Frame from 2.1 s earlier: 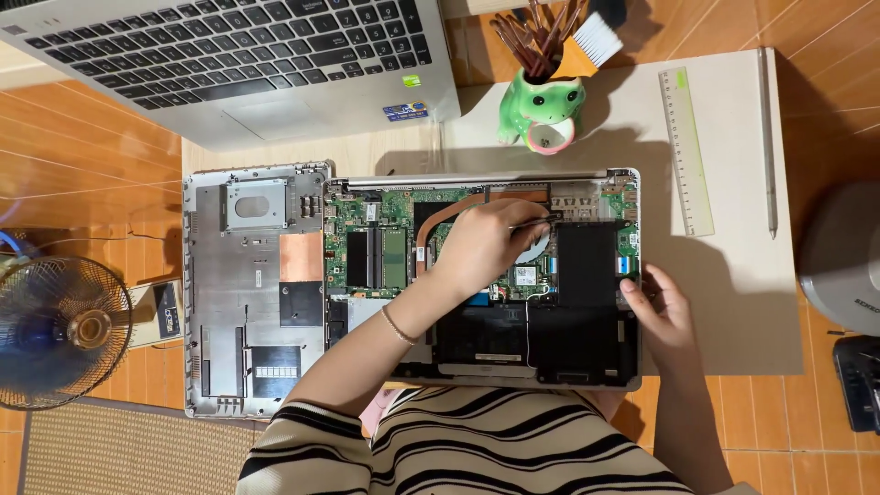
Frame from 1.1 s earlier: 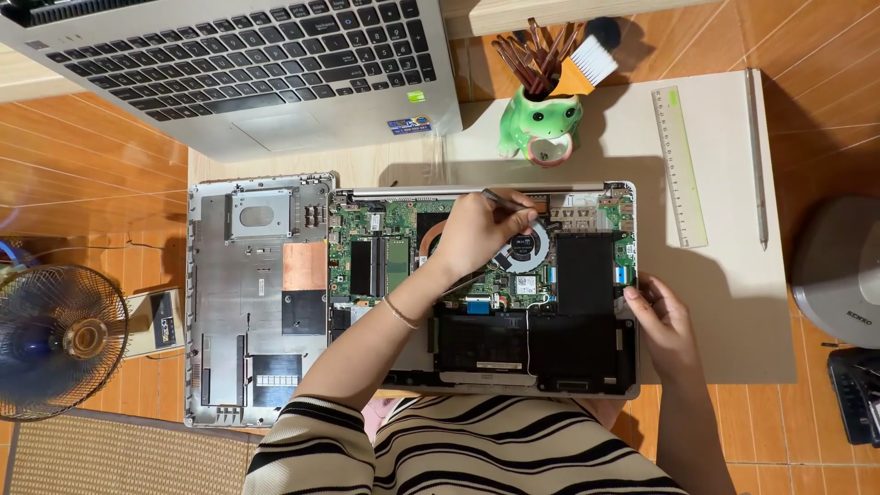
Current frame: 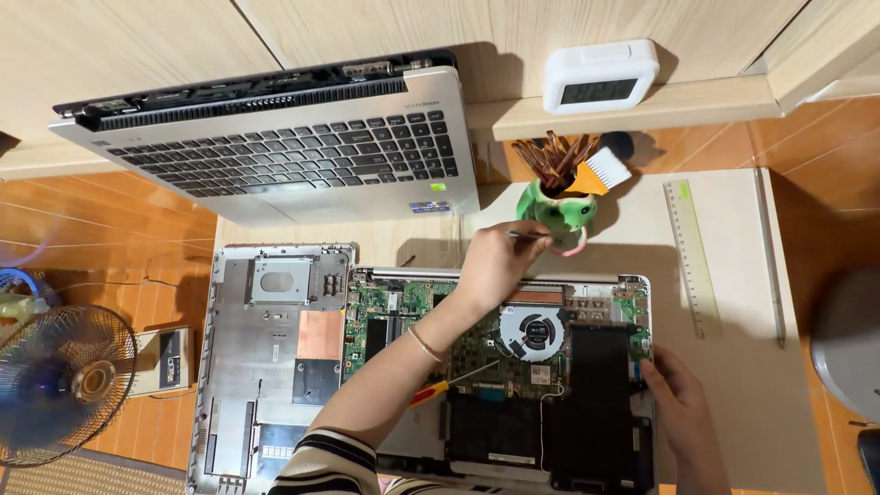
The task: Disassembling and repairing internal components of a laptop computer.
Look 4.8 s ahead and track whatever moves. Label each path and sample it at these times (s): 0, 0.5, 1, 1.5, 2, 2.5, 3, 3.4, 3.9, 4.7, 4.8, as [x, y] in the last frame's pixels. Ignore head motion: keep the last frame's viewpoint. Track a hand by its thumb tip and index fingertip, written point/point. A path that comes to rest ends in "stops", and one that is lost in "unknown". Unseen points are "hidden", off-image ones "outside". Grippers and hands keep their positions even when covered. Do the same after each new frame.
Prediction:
metal tweezers: [527, 235] [528, 244] [523, 306] [466, 358] [419, 338] [413, 348] stops
red and yellow screwdriver: [445, 385] [445, 385] [445, 385] [445, 385] [445, 385] [445, 385] [445, 385] [435, 387] [424, 387] [458, 330] [464, 328]
left hand: [549, 241]/[544, 231] [547, 249]/[544, 234] [559, 310]/[557, 293] [463, 411]/[469, 394] [423, 399]/[417, 355] [422, 401]/[414, 363] [401, 387]/[400, 364] [438, 418]/[428, 389] [406, 402]/[406, 381] [449, 343]/[450, 327] [470, 340]/[473, 324]
right hand: [649, 364]/[641, 347] [645, 365]/[638, 349] [646, 371]/[644, 351] [632, 386]/[645, 357] [636, 395]/[643, 372] [650, 391]/[663, 365] [640, 357]/[647, 337] [612, 358]/[620, 333] [607, 356]/[613, 331] [620, 362]/[619, 340] [620, 362]/[619, 340]

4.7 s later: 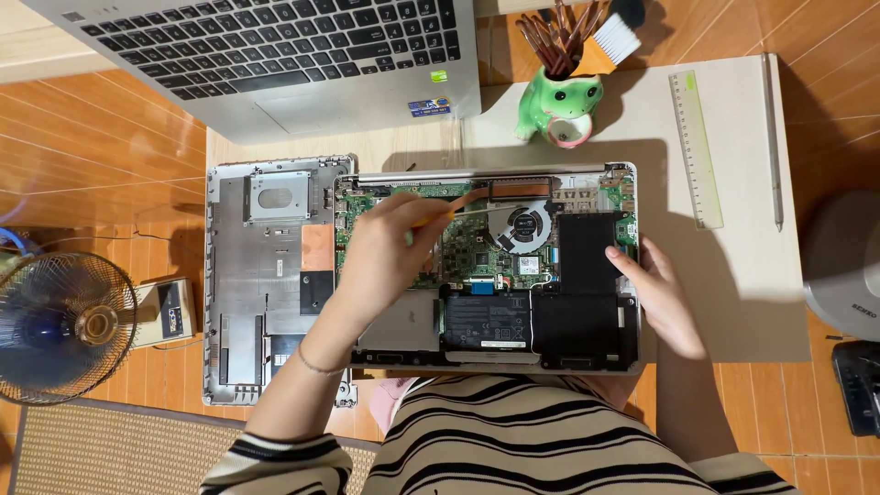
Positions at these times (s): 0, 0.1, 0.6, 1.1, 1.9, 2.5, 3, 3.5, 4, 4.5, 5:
left hand: [442, 218]/[441, 204] [463, 213]/[465, 197] [606, 210]/[613, 200] [622, 208]/[623, 201] [625, 216]/[630, 208] [639, 223]/[645, 209] [663, 202]/[662, 202] [667, 205]/[688, 191] [696, 197]/[681, 191] [662, 194]/[655, 198] [662, 205]/[685, 197]
right hand: [614, 249]/[614, 232] [614, 249]/[613, 232] [606, 247]/[607, 227] [608, 225]/[607, 210] [613, 205]/[612, 193] [626, 220]/[623, 202] [621, 214]/[623, 185] [617, 214]/[625, 183] [625, 217]/[623, 182] [614, 213]/[621, 176] [604, 216]/[614, 180]

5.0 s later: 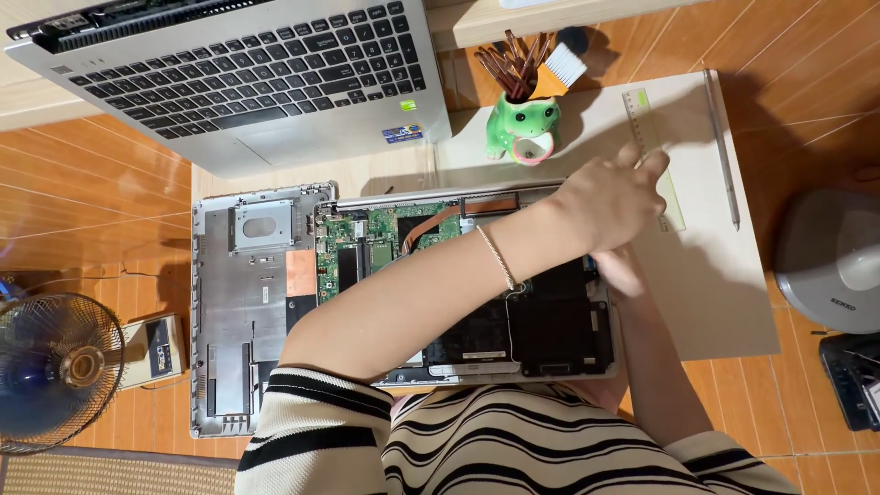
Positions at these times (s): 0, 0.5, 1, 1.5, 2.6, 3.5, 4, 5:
metal tweezers: hidden hidden hidden hidden [385, 267] [500, 348] [548, 231] [584, 227]
red and yellow screwdriver: hidden hidden hidden [568, 194] [429, 289] stops
left hand: [628, 215]/[649, 207] [633, 206]/[634, 202] [599, 194]/[601, 194] [559, 198]/[531, 189] [382, 282]/[372, 274] [501, 358]/[507, 345] [564, 245]/[562, 227] [599, 236]/[594, 224]
right hand: [579, 228]/[586, 194] [581, 231]/[585, 205] [579, 232]/[580, 218] [576, 234]/[578, 235] [586, 255]/[590, 230] [557, 346]/[551, 336] [588, 272]/[597, 250] [580, 269]/[584, 254]

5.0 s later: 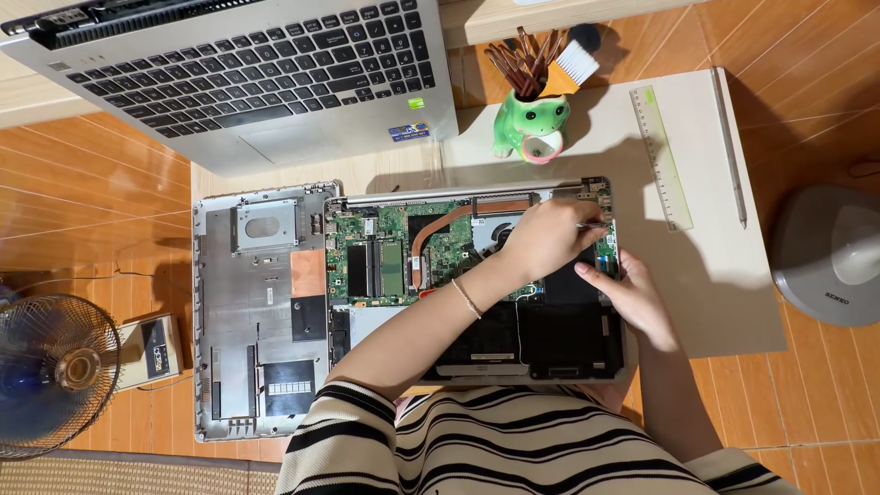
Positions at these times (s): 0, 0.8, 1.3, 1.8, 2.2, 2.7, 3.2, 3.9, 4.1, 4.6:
metal tweezers: [588, 226] [593, 225] [585, 222] [566, 212] [524, 141] [517, 142] [456, 199] [385, 268] [389, 255] [385, 256]
left hand: [603, 234]/[597, 222] [602, 235]/[591, 227] [600, 231]/[598, 222] [587, 225]/[586, 213] [545, 145]/[539, 139] [531, 146]/[524, 142] [470, 205]/[479, 189] [377, 266]/[379, 248] [386, 266]/[376, 236] [400, 259]/[396, 239]
right hand: [582, 268]/[586, 252] [578, 269]/[586, 257] [578, 268]/[584, 253] [583, 266]/[585, 253] [583, 268]/[583, 256] [581, 268]/[585, 259] [585, 265]/[591, 246] [595, 268]/[599, 254] [593, 271]/[598, 253] [604, 284]/[602, 277]

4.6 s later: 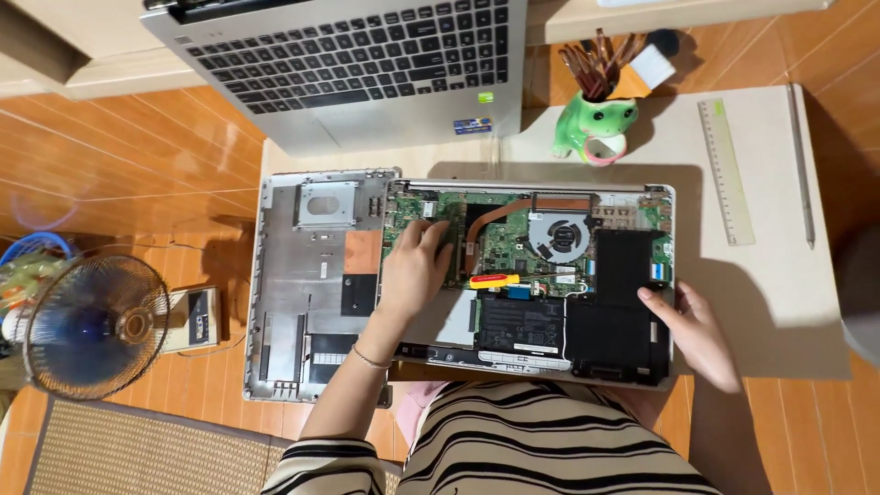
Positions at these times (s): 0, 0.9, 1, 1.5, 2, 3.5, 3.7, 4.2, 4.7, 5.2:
red and yellow screwdriver: [510, 279] [523, 268] [530, 269] [473, 302] [488, 334] hidden hidden hidden hidden hidden
open laptop chassis with motherboard: [527, 279] [524, 272] [525, 271] [520, 262] [520, 268] [519, 271] [515, 268] [516, 268] [506, 276] [512, 272]
left hand: [447, 244]/[445, 224] [509, 278]/[521, 257] [517, 273]/[530, 254] [476, 312]/[474, 293] [494, 339]/[497, 322] [528, 390]/[528, 381] [556, 425]/[560, 408] [573, 418]/[588, 399] [586, 410]/[585, 403] [593, 430]/[582, 410]
right hand: [647, 293]/[644, 286] [626, 332]/[633, 317] [627, 330]/[631, 314] [677, 339]/[657, 332] [629, 346]/[629, 329] [621, 317]/[620, 311] [621, 311]/[622, 315] [624, 312]/[626, 307] [617, 312]/[622, 297] [626, 304]/[629, 302]

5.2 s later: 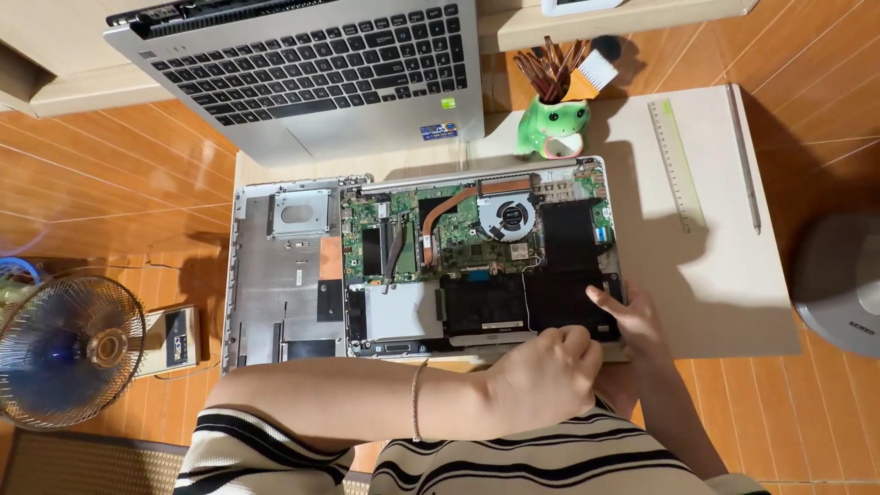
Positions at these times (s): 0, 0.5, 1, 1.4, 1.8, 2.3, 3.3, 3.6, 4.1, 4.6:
left hand: [558, 395]/[548, 378] [528, 379]/[518, 376] [539, 390]/[539, 392] [567, 380]/[584, 360] [547, 366]/[562, 345] [579, 388]/[587, 362] [580, 375]/[573, 346] [583, 410]/[587, 388] [567, 371]/[567, 357] [549, 355]/[547, 349]
right hand: [593, 289]/[596, 288] [596, 293]/[598, 289] [598, 293]/[602, 290] [597, 291]/[600, 290] [600, 293]/[605, 293] [607, 287]/[605, 283] [604, 296]/[603, 292] stops

